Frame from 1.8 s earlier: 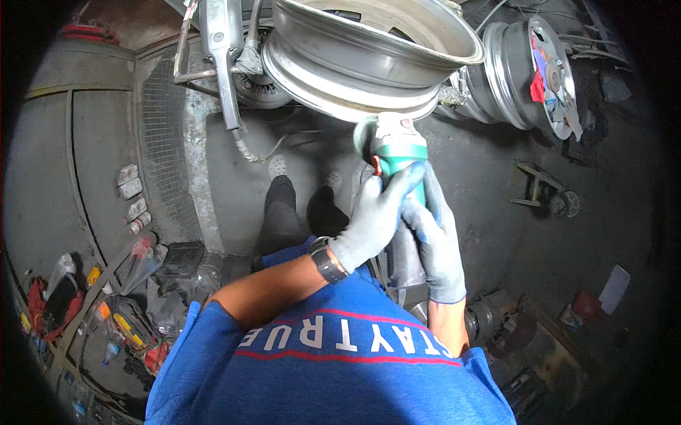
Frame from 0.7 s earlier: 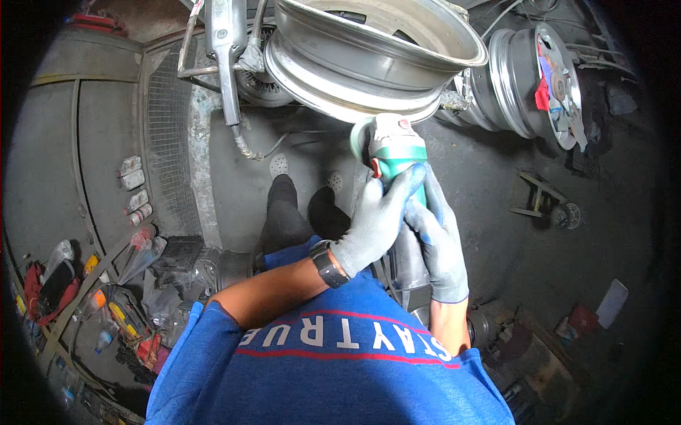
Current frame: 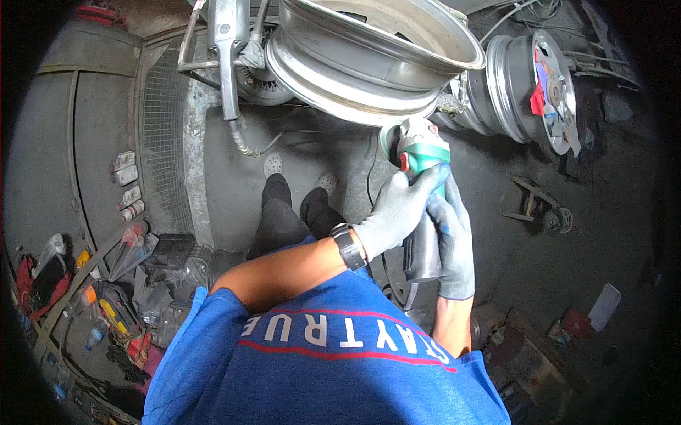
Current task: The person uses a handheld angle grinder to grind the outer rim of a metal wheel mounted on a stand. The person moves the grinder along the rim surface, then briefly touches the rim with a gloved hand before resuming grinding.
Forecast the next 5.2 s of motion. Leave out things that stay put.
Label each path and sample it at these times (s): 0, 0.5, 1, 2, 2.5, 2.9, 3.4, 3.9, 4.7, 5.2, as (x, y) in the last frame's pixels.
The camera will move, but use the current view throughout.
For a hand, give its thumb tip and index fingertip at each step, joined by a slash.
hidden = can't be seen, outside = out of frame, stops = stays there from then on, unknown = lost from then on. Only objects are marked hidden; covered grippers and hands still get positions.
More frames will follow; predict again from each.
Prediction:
green angle grinder: (426, 163) (365, 157) (412, 170) (378, 157) (373, 164) (372, 172) (386, 173) (406, 174) (355, 170) (396, 173)
left hand: (439, 170)/(441, 178) (368, 174)/(378, 165) (423, 181)/(423, 187) (389, 167)/(394, 168) (378, 177)/(384, 175) (369, 201)/(380, 181) (385, 186)/(385, 186) (399, 189)/(404, 179) (356, 183)/(367, 177) (390, 188)/(397, 180)
right hand: (431, 197)/(434, 165) (366, 201)/(389, 159) (415, 206)/(427, 174) (381, 199)/(399, 160) (367, 206)/(393, 166) (365, 212)/(393, 172) (377, 211)/(402, 175) (398, 210)/(417, 174) (358, 216)/(386, 166) (392, 212)/(414, 173)

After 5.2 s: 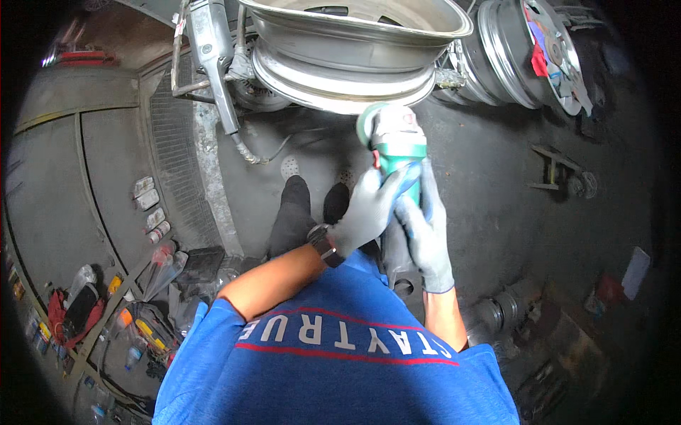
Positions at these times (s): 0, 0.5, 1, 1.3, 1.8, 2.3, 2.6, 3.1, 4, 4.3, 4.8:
green angle grinder: (401, 159) (410, 159) (415, 157) (418, 156) (424, 155) (378, 161) (420, 156) (421, 156) (400, 164) (396, 166) (394, 167)
left hand: (397, 175)/(405, 166) (407, 173)/(413, 161) (414, 173)/(417, 157) (417, 179)/(416, 161) (422, 174)/(423, 159) (377, 173)/(387, 163) (419, 170)/(425, 160) (422, 170)/(424, 163) (396, 178)/(401, 166) stops
right hand: (400, 200)/(419, 156) (410, 200)/(426, 155) (417, 197)/(429, 156) (419, 195)/(432, 153) (426, 193)/(435, 153) (385, 205)/(403, 153) (419, 192)/(430, 152) (421, 196)/(432, 156) (401, 204)/(420, 157) (401, 207)/(418, 163) (398, 207)/(416, 161)

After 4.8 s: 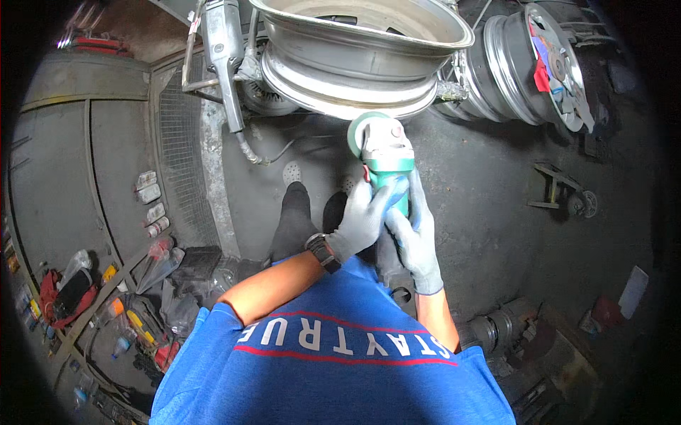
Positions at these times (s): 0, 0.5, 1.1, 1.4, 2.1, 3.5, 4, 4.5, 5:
green angle grinder: (390, 173) (354, 172) (386, 177) (408, 175) (358, 170) (412, 167) (372, 179) stops
left hand: (393, 184)/(400, 171) (358, 186)/(367, 181) (390, 187)/(395, 172) (402, 188)/(404, 172) (363, 193)/(367, 176) (409, 179)/(413, 169) (373, 191)/(381, 179) (376, 190)/(383, 180) (371, 194)/(379, 177)
right hand: (392, 212)/(412, 169) (360, 215)/(385, 163) (390, 216)/(410, 171) (403, 213)/(421, 172) (358, 212)/(384, 160) (401, 203)/(422, 168) (369, 217)/(400, 170) (375, 217)/(400, 170) (368, 217)/(396, 169)

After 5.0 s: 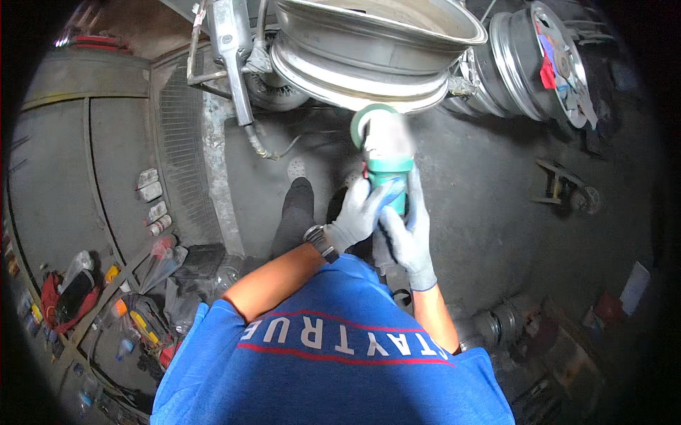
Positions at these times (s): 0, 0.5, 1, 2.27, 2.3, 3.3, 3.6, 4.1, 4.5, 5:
green angle grinder: (389, 173) (369, 172) (397, 171) (424, 174) (423, 173) (412, 176) (418, 175) (405, 175) (430, 172) (431, 170)
left hand: (386, 188)/(393, 171) (372, 183)/(380, 175) (396, 184)/(401, 169) (420, 185)/(421, 164) (418, 185)/(419, 165) (418, 187)/(416, 166) (423, 187)/(417, 163) (407, 186)/(407, 166) (426, 184)/(427, 164) (425, 182)/(425, 161)
right hand: (385, 211)/(411, 163) (370, 211)/(400, 159) (394, 209)/(418, 164) (421, 209)/(437, 166) (419, 209)/(435, 166) (418, 210)/(430, 164) (422, 208)/(433, 164) (407, 210)/(421, 161) (426, 206)/(441, 164) (426, 205)/(441, 164)

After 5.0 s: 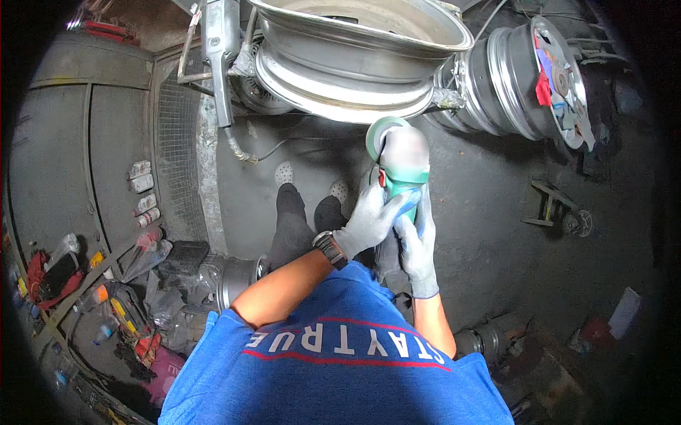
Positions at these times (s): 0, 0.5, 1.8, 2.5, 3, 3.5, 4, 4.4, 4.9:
green angle grinder: (405, 184) (405, 176) (384, 177) (366, 174) (332, 177) (394, 176) (393, 174) (360, 189) (382, 185)
left hand: (398, 195)/(401, 175) (398, 191)/(402, 178) (383, 189)/(391, 177) (366, 184)/(380, 179) (339, 188)/(354, 184) (385, 188)/(395, 178) (385, 185)/(395, 177) (361, 202)/(369, 182) (380, 199)/(385, 182)
right hand: (396, 220)/(417, 178) (397, 214)/(415, 175) (382, 217)/(405, 174) (362, 213)/(394, 168) (336, 217)/(371, 165) (383, 213)/(407, 176) (385, 210)/(408, 171) (356, 225)/(388, 167) (368, 212)/(396, 175)

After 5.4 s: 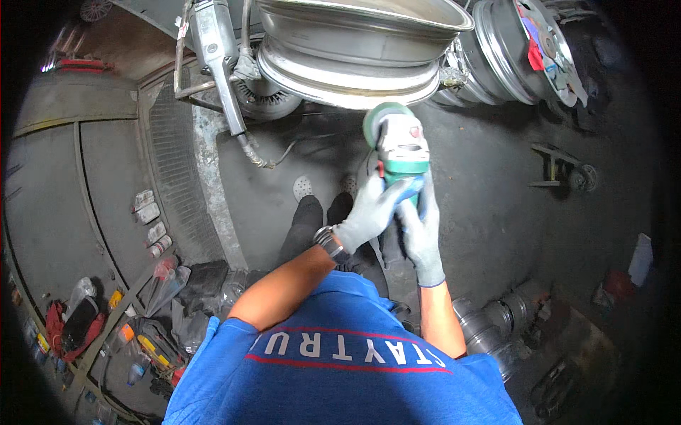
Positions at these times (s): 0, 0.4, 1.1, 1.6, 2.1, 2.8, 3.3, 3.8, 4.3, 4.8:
green angle grinder: (405, 172) (367, 174) (369, 174) (398, 172) (413, 170) (418, 166) (422, 164) (427, 165) (414, 163) (370, 162)
left hand: (405, 182)/(410, 167) (372, 181)/(380, 170) (378, 180)/(384, 165) (407, 178)/(410, 163) (420, 178)/(418, 156) (424, 175)/(420, 153) (423, 175)/(420, 157) (426, 173)/(427, 160) (413, 172)/(416, 157) (376, 170)/(388, 159)
right hand: (399, 199)/(419, 159) (373, 204)/(397, 154) (379, 204)/(401, 150) (403, 201)/(417, 154) (418, 196)/(426, 155) (421, 194)/(426, 152) (420, 189)/(427, 151) (423, 193)/(434, 154) (413, 193)/(422, 149) (374, 194)/(397, 146)

